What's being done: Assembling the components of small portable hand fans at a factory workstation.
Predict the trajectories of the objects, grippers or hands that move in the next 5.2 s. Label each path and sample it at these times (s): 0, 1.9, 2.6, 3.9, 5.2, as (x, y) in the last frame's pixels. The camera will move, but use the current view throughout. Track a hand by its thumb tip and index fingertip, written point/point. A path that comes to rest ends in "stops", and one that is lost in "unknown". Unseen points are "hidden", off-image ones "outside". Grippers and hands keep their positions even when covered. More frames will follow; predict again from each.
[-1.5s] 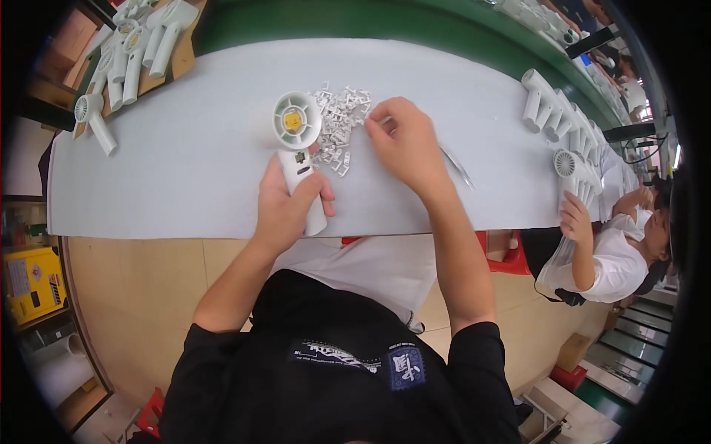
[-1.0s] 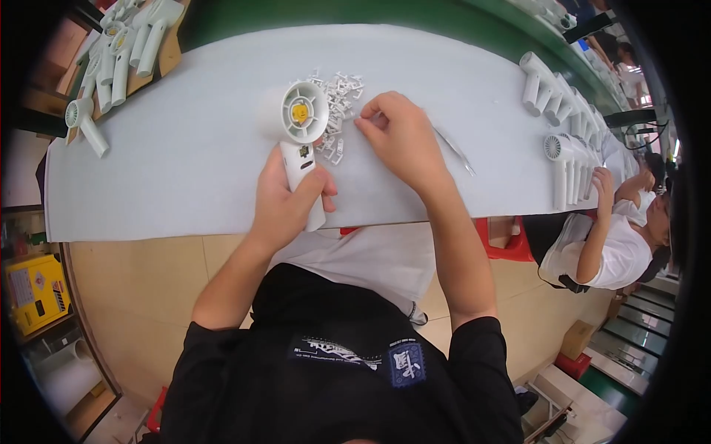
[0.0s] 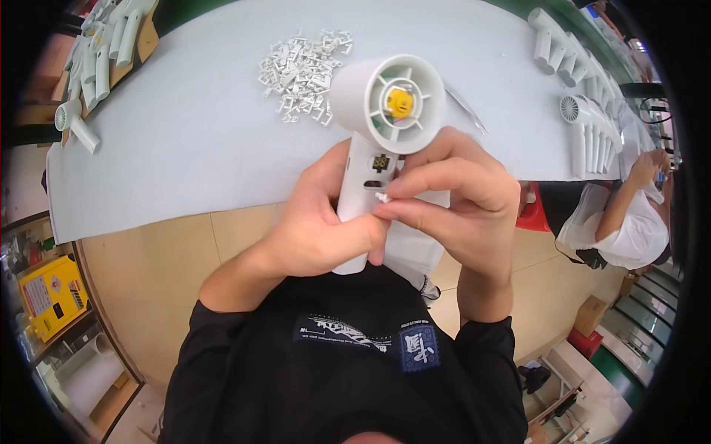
white hand fan with yellow hub: (375, 150) (372, 202) (324, 204) (343, 207) outside
small white plastic switch piece: (382, 198) hidden hidden (356, 245) hidden
left hand: (383, 223)/(400, 157) (358, 250)/(405, 241) (329, 271)/(375, 167) (347, 249)/(365, 159) outside/(129, 3)
right hand: (390, 205)/(401, 187) (372, 250)/(378, 206) (347, 259)/(345, 210) (368, 252)/(368, 197) (562, 162)/(560, 156)

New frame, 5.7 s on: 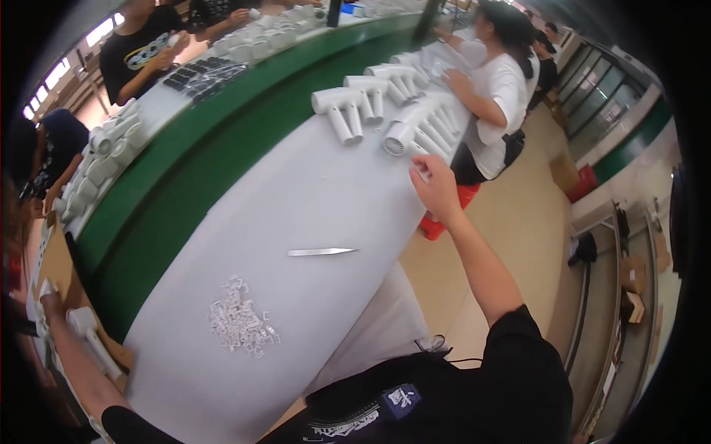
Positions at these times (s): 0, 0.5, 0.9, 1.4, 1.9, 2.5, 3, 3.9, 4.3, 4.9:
white hand fan with black hub: (407, 145) (407, 154) (246, 354) (230, 368) (257, 346) (284, 354) (288, 348) (309, 362) (308, 371) (311, 376)
small white plastic switch piece: hidden hidden hidden (258, 308) (302, 333) (321, 349) (320, 347) (332, 371) (335, 373) (339, 380)
right hand: (420, 168)/(424, 158) (394, 179)/(404, 170) (302, 371)/(275, 350) (271, 304)/(266, 298) (310, 330)/(302, 321) (333, 349)/(327, 342) (331, 342)/(317, 335) (342, 367)/(335, 355) (347, 373)/(339, 357) (353, 375)/(342, 370)

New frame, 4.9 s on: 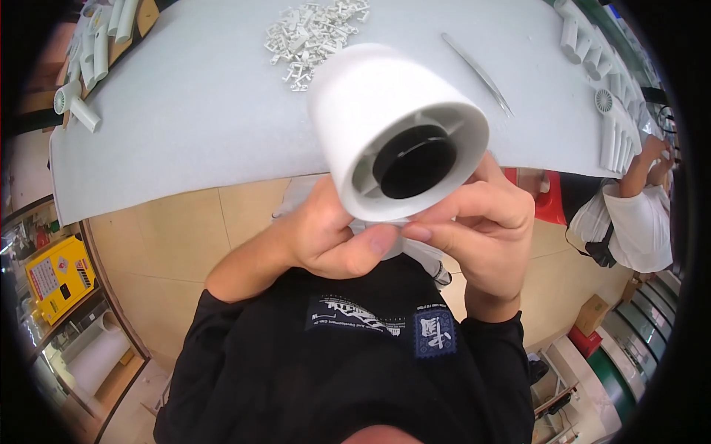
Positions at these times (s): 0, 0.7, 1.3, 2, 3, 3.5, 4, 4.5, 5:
white hand fan with black hub: (391, 178) (403, 177) (402, 191) (404, 164) (344, 197) (354, 181) (409, 174) (412, 173) (412, 186)
small white plastic switch piece: (398, 224) (399, 219) (404, 211) (408, 202) (394, 221) (392, 212) (406, 212) (408, 212) (412, 225)
left hand: (389, 230)/(419, 187) (396, 231)/(424, 173) (390, 230)/(420, 204) (402, 211)/(426, 154) (369, 246)/(379, 138) (389, 247)/(393, 132) (389, 211)/(430, 167) (393, 203)/(429, 170) (402, 226)/(433, 180)
right hand: (413, 233)/(416, 214) (413, 227)/(423, 207) (409, 240)/(425, 196) (428, 212)/(435, 194) (395, 228)/(410, 212) (399, 225)/(412, 202) (422, 221)/(430, 207) (416, 226)/(426, 211) (422, 244)/(428, 215)

